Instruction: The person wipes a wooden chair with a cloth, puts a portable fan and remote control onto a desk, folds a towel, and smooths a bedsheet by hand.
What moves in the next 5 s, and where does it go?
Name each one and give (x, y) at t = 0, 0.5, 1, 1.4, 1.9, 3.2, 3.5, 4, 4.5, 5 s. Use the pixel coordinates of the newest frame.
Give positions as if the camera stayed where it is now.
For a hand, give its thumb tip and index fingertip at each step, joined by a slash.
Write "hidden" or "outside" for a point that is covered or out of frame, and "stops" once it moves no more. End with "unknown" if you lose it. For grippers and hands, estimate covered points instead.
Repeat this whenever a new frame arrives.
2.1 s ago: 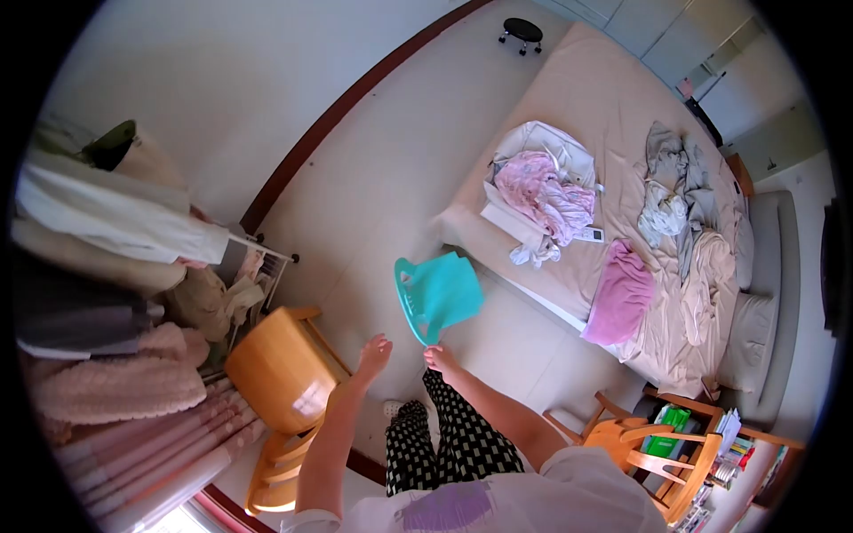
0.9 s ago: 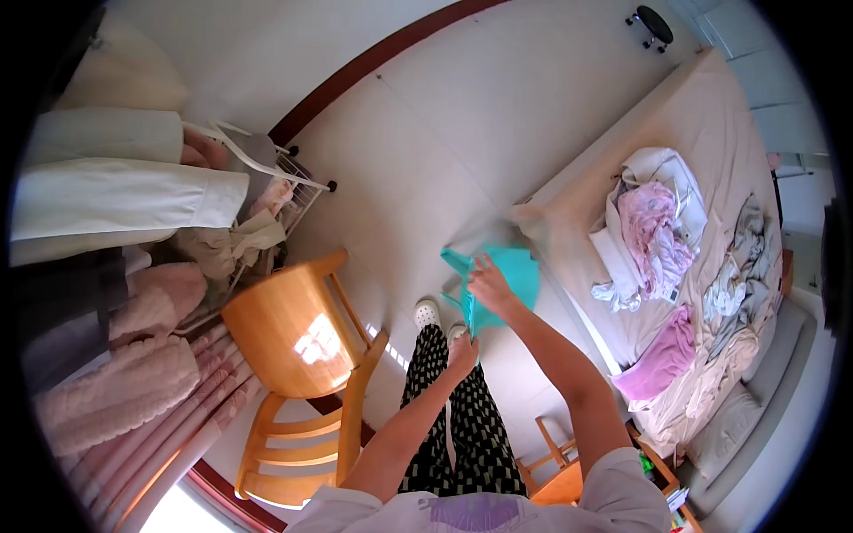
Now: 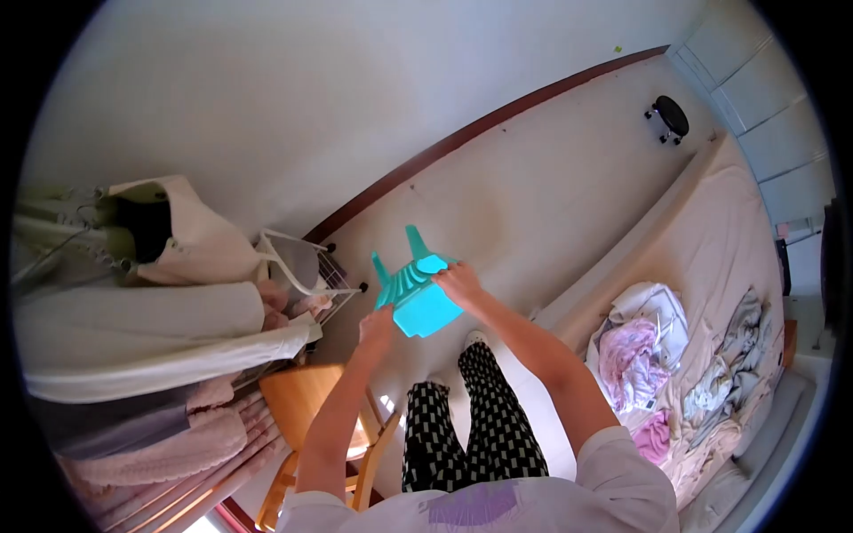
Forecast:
small teal plastic chair: (418, 296) (392, 247) (372, 227) stops
bundle of white bag and pink patterned clothes: (637, 349) (637, 349) (637, 349) (637, 349) (637, 349) (638, 352) (648, 356) (590, 321) (458, 304) (378, 359)
left hand: (388, 318)/(390, 308) (355, 242)/(355, 243) (318, 209)/(314, 207) (325, 192)/(321, 189) (491, 268)/(490, 262) (618, 342)/(607, 339) (633, 357)/(622, 358) (563, 362)/(555, 370) (455, 348)/(456, 360) (391, 399)/(398, 404)
right hand: (444, 283)/(442, 283) (405, 220)/(403, 221) (391, 192)/(386, 182) (445, 242)/(445, 234) (507, 297)/(503, 297) (644, 385)/(638, 386) (650, 390)/(649, 393) (619, 355)/(621, 351) (508, 301)/(512, 293) (405, 335)/(408, 326)

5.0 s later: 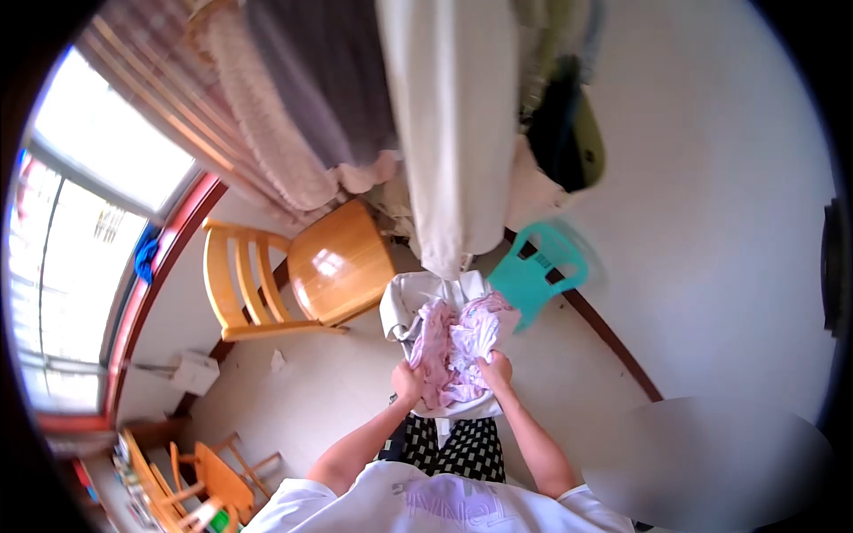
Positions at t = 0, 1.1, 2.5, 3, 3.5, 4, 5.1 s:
bundle of white bag and pink patterned clothes: (448, 340) (327, 280) (336, 290) stops
small white cloth: (433, 513) (433, 513) (433, 513) (433, 513) (433, 515) (433, 510) (343, 377)
left hand: (419, 363)/(414, 368) (309, 298)/(308, 299) (399, 468)/(401, 470) (424, 503)/(429, 502) (426, 519)/(430, 511) (425, 518)/(422, 516) (342, 385)/(346, 383)
right hand: (478, 359)/(484, 357) (344, 278)/(352, 276) (340, 413)/(339, 413) (394, 508)/(394, 509) (414, 525)/(413, 532) (423, 516)/(420, 519) (341, 383)/(340, 374)

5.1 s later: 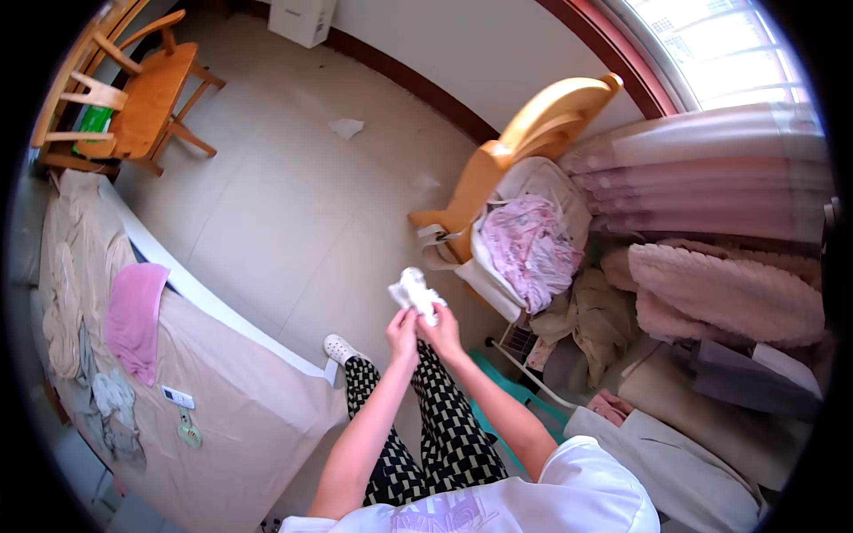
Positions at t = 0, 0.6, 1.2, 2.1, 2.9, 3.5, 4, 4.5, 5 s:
small white cloth: (416, 293) (536, 235) hidden hidden hidden hidden hidden hidden hidden
cream garment: (113, 397) (113, 397) (113, 397) (113, 397) (117, 429) (144, 429) (351, 450) (612, 277) (543, 279)
left hand: (411, 309)/(410, 305) (513, 279)/(511, 277) (179, 356)/(184, 349) (153, 422)/(157, 416) (160, 424)/(157, 411) (132, 445)/(137, 435) (335, 464)/(326, 450) (595, 334)/(583, 306) (288, 445)/(291, 433)
right hand: (419, 317)/(429, 303) (537, 277)/(537, 267) (206, 346)/(206, 344) (134, 398)/(133, 397) (126, 422)/(133, 422) (127, 427)/(134, 427) (291, 467)/(308, 473) (401, 500)/(407, 483) (234, 458)/(241, 455)

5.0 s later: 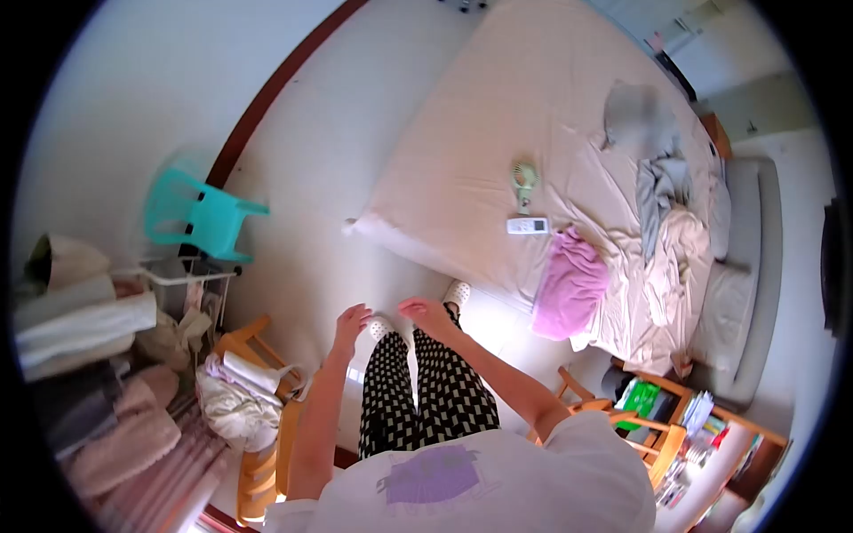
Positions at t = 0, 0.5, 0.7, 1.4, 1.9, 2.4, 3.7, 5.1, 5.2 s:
green portable fan: (524, 183) (524, 183) (524, 183) (518, 188) (513, 199) (547, 283) outside (624, 512) (624, 511)
white remote control: (528, 225) (528, 225) (528, 225) (530, 226) (536, 260) (564, 322) outside (612, 521) (613, 519)
left hand: (362, 308)/(365, 305) (498, 243)/(493, 242) (523, 220)/(515, 213) (523, 211)/(513, 210) (533, 219)/(523, 216) (546, 303)/(534, 299) outside (618, 521)/(618, 518) (618, 520)/(621, 513)
right hand: (404, 311)/(400, 308) (532, 236)/(535, 236) (526, 232)/(534, 238) (519, 229)/(528, 231) (527, 262)/(532, 272) (562, 322)/(558, 324) outside (612, 524)/(609, 523) (612, 523)/(610, 522)

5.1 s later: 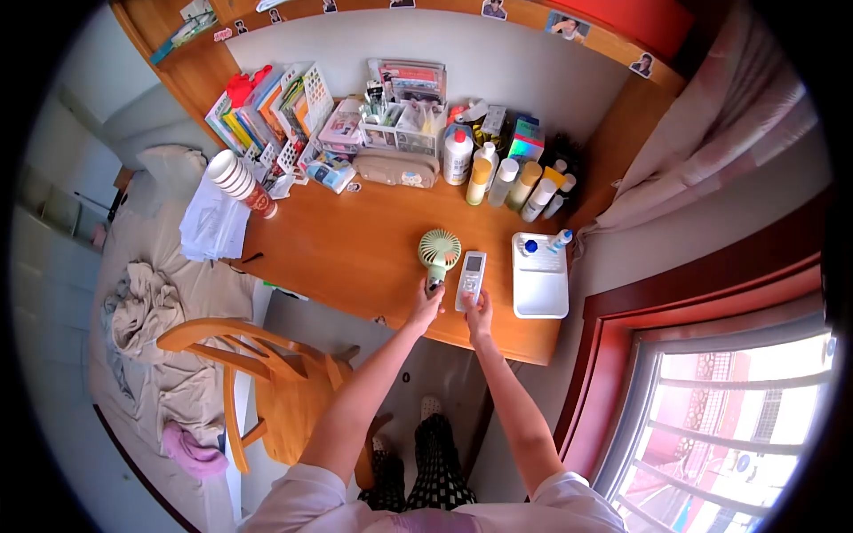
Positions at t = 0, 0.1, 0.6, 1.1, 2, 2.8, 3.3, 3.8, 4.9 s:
pink towel: (193, 450) (193, 450) (193, 450) (193, 450) (193, 450) (193, 450) (183, 449) (158, 445) (133, 461)
left hand: (445, 287)/(439, 286) (447, 284)/(434, 274) (433, 297)/(417, 279) (345, 392)/(348, 385) (218, 530)/(217, 526) (184, 483)/(187, 483) (182, 476)/(184, 476) (160, 461)/(170, 460) (127, 482)/(127, 481)
right hand: (465, 293)/(474, 290) (461, 292)/(473, 285) (456, 300)/(462, 289) (363, 367)/(363, 361) (199, 506)/(198, 502) (176, 445)/(175, 435) (164, 442)/(162, 440) (124, 453)/(120, 448) (129, 465)/(128, 463)

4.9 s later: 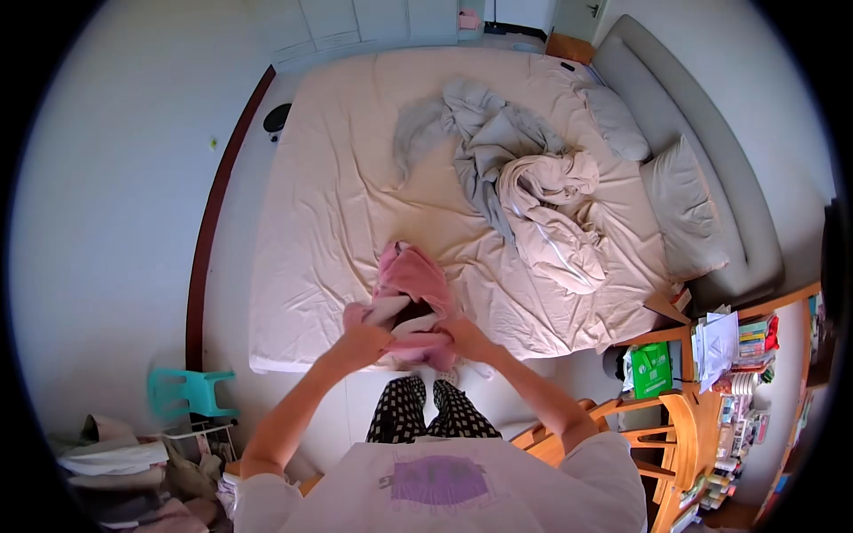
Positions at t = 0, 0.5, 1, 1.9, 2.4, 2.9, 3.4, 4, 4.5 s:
pink towel: (407, 306) (402, 303) (315, 45) (241, 353) (356, 278) (392, 264) (401, 276) (394, 238) (401, 238)
left hand: (389, 350)/(388, 344) (339, 308)/(342, 306) unknown
right hand: (441, 345)/(438, 336) (453, 301)/(460, 294) unknown

